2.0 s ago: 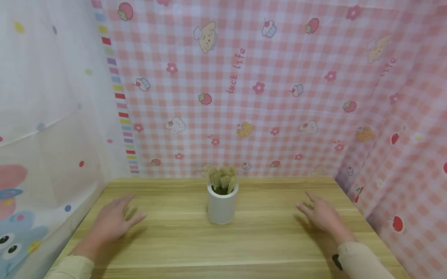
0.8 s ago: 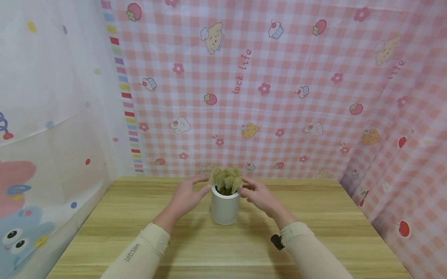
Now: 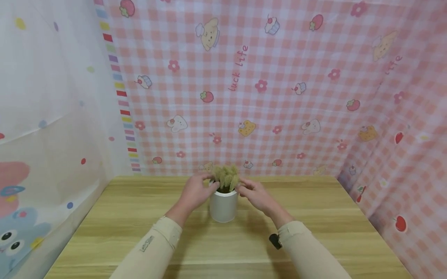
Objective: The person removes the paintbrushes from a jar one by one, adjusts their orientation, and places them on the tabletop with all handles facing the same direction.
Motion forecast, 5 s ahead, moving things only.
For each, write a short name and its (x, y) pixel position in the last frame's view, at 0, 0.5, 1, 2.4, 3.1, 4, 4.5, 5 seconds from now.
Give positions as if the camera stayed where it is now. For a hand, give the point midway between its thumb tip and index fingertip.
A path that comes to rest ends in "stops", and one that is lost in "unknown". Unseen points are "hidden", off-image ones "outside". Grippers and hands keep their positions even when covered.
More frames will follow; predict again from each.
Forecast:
yellow-handled paintbrush: hidden hidden (217, 178) (210, 160) (181, 156) (173, 179) (172, 198) (174, 205)
left hand: (216, 177) (216, 178) (216, 177) (206, 151) (176, 146) (167, 156) (171, 172) (174, 180)

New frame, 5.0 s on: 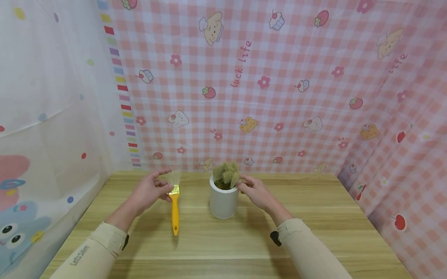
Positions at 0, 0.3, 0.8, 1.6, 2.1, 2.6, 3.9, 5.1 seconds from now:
yellow-handled paintbrush: (175, 201) (179, 208) (192, 224) (199, 239) (200, 242) (208, 242) stops
yellow-handled paintbrush: hidden hidden hidden hidden hidden hidden (221, 175) (215, 165)
left hand: (175, 176) (179, 183) (192, 198) (201, 212) (201, 216) (205, 218) (220, 170) (211, 149)

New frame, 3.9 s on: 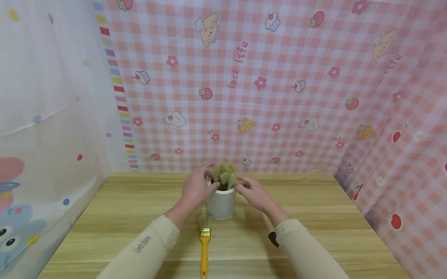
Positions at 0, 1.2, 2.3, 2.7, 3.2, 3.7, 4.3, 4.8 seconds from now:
yellow-handled paintbrush: (218, 176) (212, 166) (192, 233) (189, 242) (192, 243) stops
left hand: (217, 171) (208, 150) (192, 206) (191, 214) (193, 215) (194, 218) (195, 219) (194, 209)

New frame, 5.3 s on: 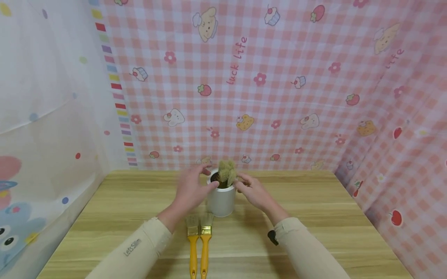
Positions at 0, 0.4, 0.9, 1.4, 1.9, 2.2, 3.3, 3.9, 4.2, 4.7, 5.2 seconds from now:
narrow yellow-handled paintbrush: hidden hidden (223, 176) (212, 161) (190, 159) (174, 190) (179, 249) (182, 246) stops
left hand: (215, 172) (223, 171) (221, 166) (208, 143) (181, 139) (171, 167) (182, 223) (183, 221) (184, 216) (199, 184) (219, 164)

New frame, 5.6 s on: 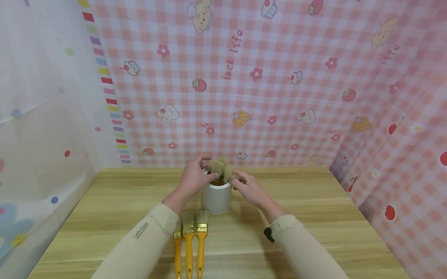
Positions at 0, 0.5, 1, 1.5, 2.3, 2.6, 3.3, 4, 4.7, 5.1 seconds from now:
wide yellow-handled paintbrush: hidden (215, 176) (215, 172) (206, 166) (154, 186) (147, 226) (153, 246) (154, 251) (159, 248) (159, 247)
left hand: (215, 163) (216, 167) (213, 161) (207, 148) (152, 163) (154, 194) (164, 214) (165, 222) (169, 219) (169, 216)

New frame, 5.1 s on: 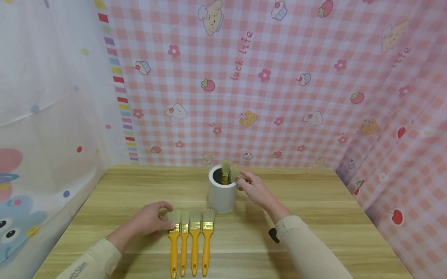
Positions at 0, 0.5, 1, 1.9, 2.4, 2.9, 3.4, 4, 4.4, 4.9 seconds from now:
wide yellow-handled paintbrush: (174, 240) (181, 248) stops
narrow yellow-handled paintbrush: (225, 181) (225, 181) (225, 181) (227, 177) (227, 177) (226, 175) (220, 160) (168, 181) (156, 226) (158, 238)
left hand: (176, 214) (175, 204) (211, 162) (230, 164) (229, 164) (227, 162) (215, 143) (165, 159) (162, 199) (163, 211)

